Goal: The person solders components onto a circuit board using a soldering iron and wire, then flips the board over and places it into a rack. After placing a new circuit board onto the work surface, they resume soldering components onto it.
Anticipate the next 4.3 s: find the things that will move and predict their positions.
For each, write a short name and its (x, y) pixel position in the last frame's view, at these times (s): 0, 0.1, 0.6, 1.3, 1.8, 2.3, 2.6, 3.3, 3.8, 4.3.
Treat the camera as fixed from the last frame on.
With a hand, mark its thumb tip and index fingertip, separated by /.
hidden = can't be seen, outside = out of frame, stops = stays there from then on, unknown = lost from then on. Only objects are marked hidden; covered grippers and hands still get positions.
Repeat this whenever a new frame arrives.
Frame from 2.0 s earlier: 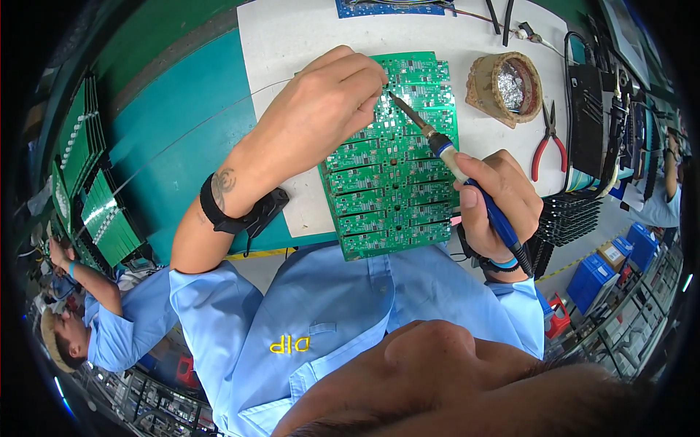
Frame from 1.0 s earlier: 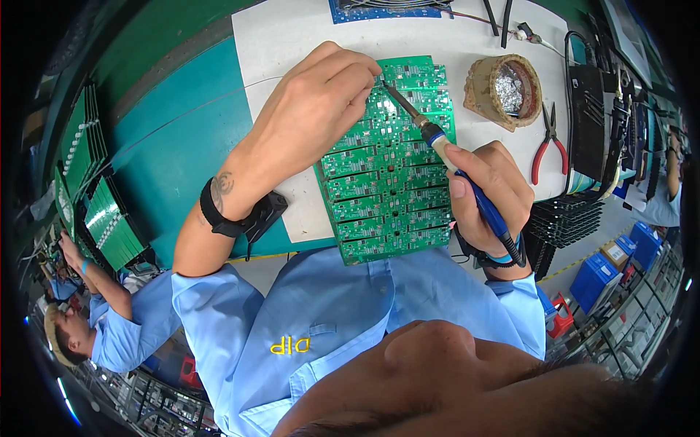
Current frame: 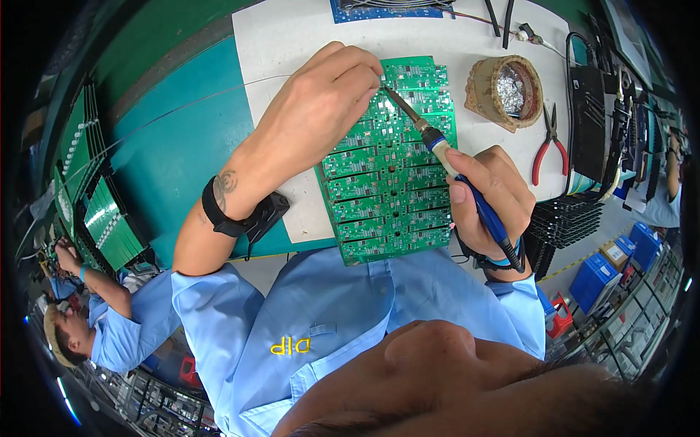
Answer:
blue-handled soldering iron: (448, 160) (448, 160) (469, 172) (487, 164) (449, 145) stops
thin solder wire: (232, 87) (232, 89) (238, 79) (240, 69) (238, 73) (235, 74) (230, 75) (225, 77) hidden hidden
left hand: (370, 91)/(371, 85) (370, 91)/(371, 85) (346, 56)/(342, 52) (350, 69)/(348, 64) (351, 73)/(349, 66) (351, 76)/(346, 70) (355, 77)/(349, 72) (362, 77)/(358, 72) unknown
right hand: (453, 179)/(450, 151) (453, 179)/(450, 151) (472, 192)/(475, 164) (493, 186)/(500, 161) (449, 168)/(453, 140) (445, 170)/(447, 140) (444, 172)/(447, 140) (447, 173)/(448, 141) (450, 172)/(450, 141) (460, 165)/(457, 137)

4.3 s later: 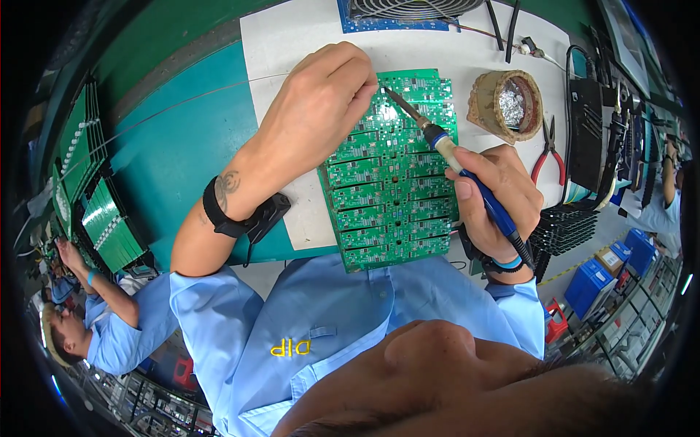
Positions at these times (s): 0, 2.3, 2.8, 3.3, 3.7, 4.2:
blue-handled soldering iron: (452, 156) (451, 156) (451, 156) (452, 156) (481, 171) (533, 183)
thin solder wire: hidden hidden (230, 86) (229, 88) (232, 81) (181, 67)
right hand: (461, 176)/(459, 149) (454, 174)/(457, 147) (454, 174)/(457, 149) (458, 173)/(458, 148) (486, 192)/(489, 166) (522, 203)/(533, 177)

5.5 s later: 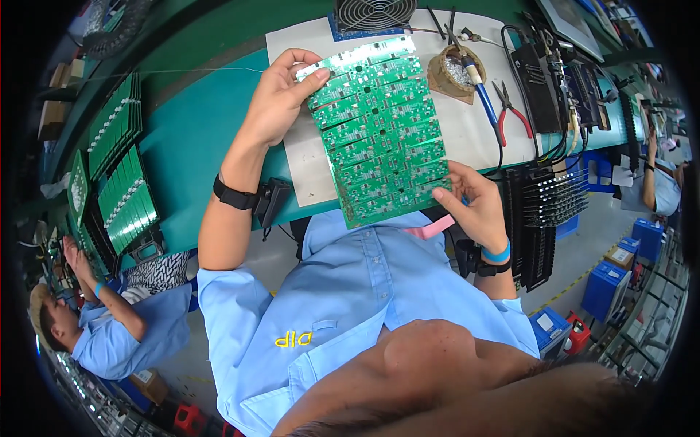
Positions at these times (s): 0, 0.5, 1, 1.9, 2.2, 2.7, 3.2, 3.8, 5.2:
thin solder wire: (197, 70) (184, 74) (169, 80) (227, 73) stops
green circuit board panel with white connectors: (378, 131) (381, 135) (370, 146) (585, 259) (559, 239) (556, 226) (562, 218) hidden hidden
green circuit board panel with white connectors: (127, 199) (127, 199) (127, 199) (127, 199) (127, 199) (127, 199) (127, 199) (127, 199) (135, 184)
left hand: (327, 73)/(323, 62) (292, 106)/(298, 98) (277, 126)/(283, 121) (293, 152)/(280, 121) (276, 147)/(265, 129) (273, 149)/(264, 133) (274, 149)/(264, 132) (263, 149)/(249, 131) (119, 243)/(117, 241)
right hand: (440, 192)/(441, 166) (478, 174)/(483, 164) (467, 175)/(472, 166) (571, 273)/(563, 270) (558, 249)/(549, 252) (556, 227)/(550, 231) (555, 225)/(558, 230) (588, 204)/(601, 201) (403, 201)/(391, 187)

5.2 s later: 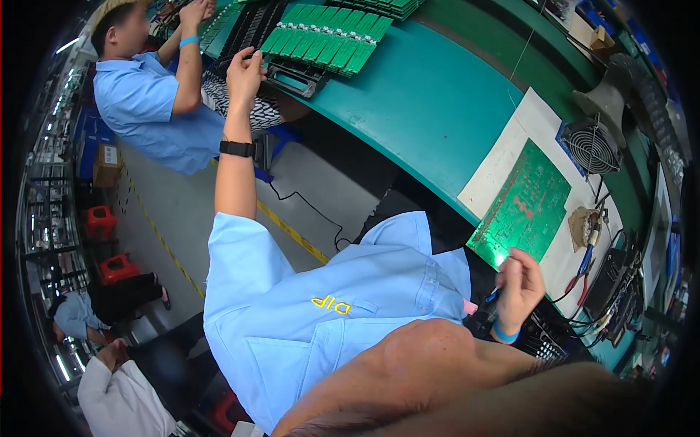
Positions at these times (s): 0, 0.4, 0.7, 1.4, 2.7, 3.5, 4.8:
green circuit board panel with white connectors: (325, 37) (328, 35) (325, 36) (323, 28) (485, 183) (472, 197) (488, 210)
green backing board with copper patches and grey underside: (525, 208) (525, 208) (525, 208) (525, 208) (525, 208) (550, 223) (514, 217)
left hand: (259, 51)/(254, 49) (262, 49)/(261, 45) (266, 49)/(267, 46) (256, 42)/(258, 37) (400, 136)/(467, 130) (430, 138)/(482, 151) (496, 156)/(537, 192)
right hand: (509, 262)/(509, 247) (369, 127)/(375, 110) (365, 64)/(386, 57) (365, 59)/(387, 45) (487, 266)/(501, 241) (512, 271)/(540, 254) (473, 282)/(501, 251)

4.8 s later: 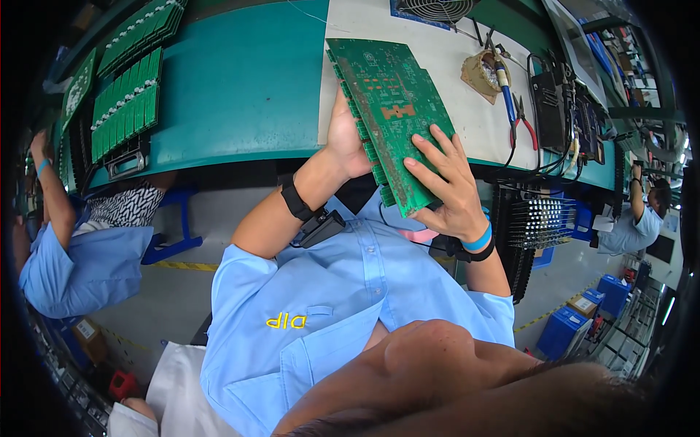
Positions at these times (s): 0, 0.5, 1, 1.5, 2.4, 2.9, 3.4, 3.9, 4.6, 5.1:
blue-handled soldering iron: (504, 85) (504, 85) (504, 85) (504, 85) (504, 85) (504, 85) (504, 85) (504, 85) (525, 130) (479, 152)
thin solder wire: (304, 12) (304, 12) (304, 12) (304, 12) (304, 12) (304, 12) (304, 12) outside (308, 62) (367, 149)
green circuit board panel with white connectors: (359, 131) (363, 154) (399, 98) (446, 87) (422, 105) (414, 97) (415, 90) stops
green backing board with copper patches and grey underside: (394, 118) (393, 118) (411, 84) (430, 161) (422, 168) (414, 158) (416, 149) (368, 85) stops
left hand: (337, 75)/(405, 77) (338, 78)/(399, 77) (346, 33)/(391, 48) (431, 71)/(391, 25) (425, 96)/(417, 60) (417, 91)/(414, 55) (416, 84)/(414, 49) (329, 27)/(334, 20) (363, 140)/(358, 142) (425, 190)/(424, 187)
right hand: (402, 207)/(404, 160) (410, 185)/(403, 157) (414, 160)/(425, 128) (444, 126)/(451, 98) (412, 173)/(395, 171) (399, 168)/(387, 174) (401, 158)/(386, 173) (484, 148)/(463, 139) (528, 159)/(530, 143) (435, 193)/(467, 169)

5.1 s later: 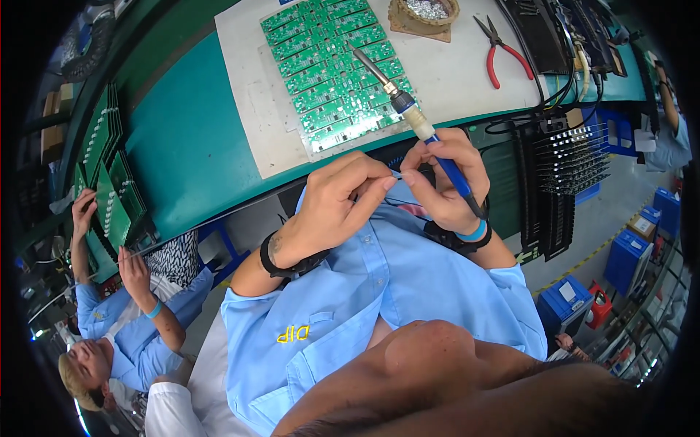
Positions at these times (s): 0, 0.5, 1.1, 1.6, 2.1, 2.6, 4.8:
blue-handled soldering iron: (422, 128) (423, 122) (429, 111) (399, 96) (399, 96) (441, 126) (421, 167)
thin solder wire: (273, 192) (261, 165) (192, 116) (190, 116) (189, 117) (191, 126) (197, 128)
left hand: (388, 182)/(385, 179) (372, 178)/(371, 171) (352, 143)/(352, 138) (351, 142)/(350, 137) (350, 143)/(348, 140) (352, 141)/(352, 137) (350, 142)/(359, 131)
right hand: (403, 179)/(424, 148) (408, 175)/(431, 138) (424, 144)/(431, 123) (390, 128)/(388, 109) (389, 128)/(387, 109) (442, 158)/(450, 131) (429, 188)/(440, 172)

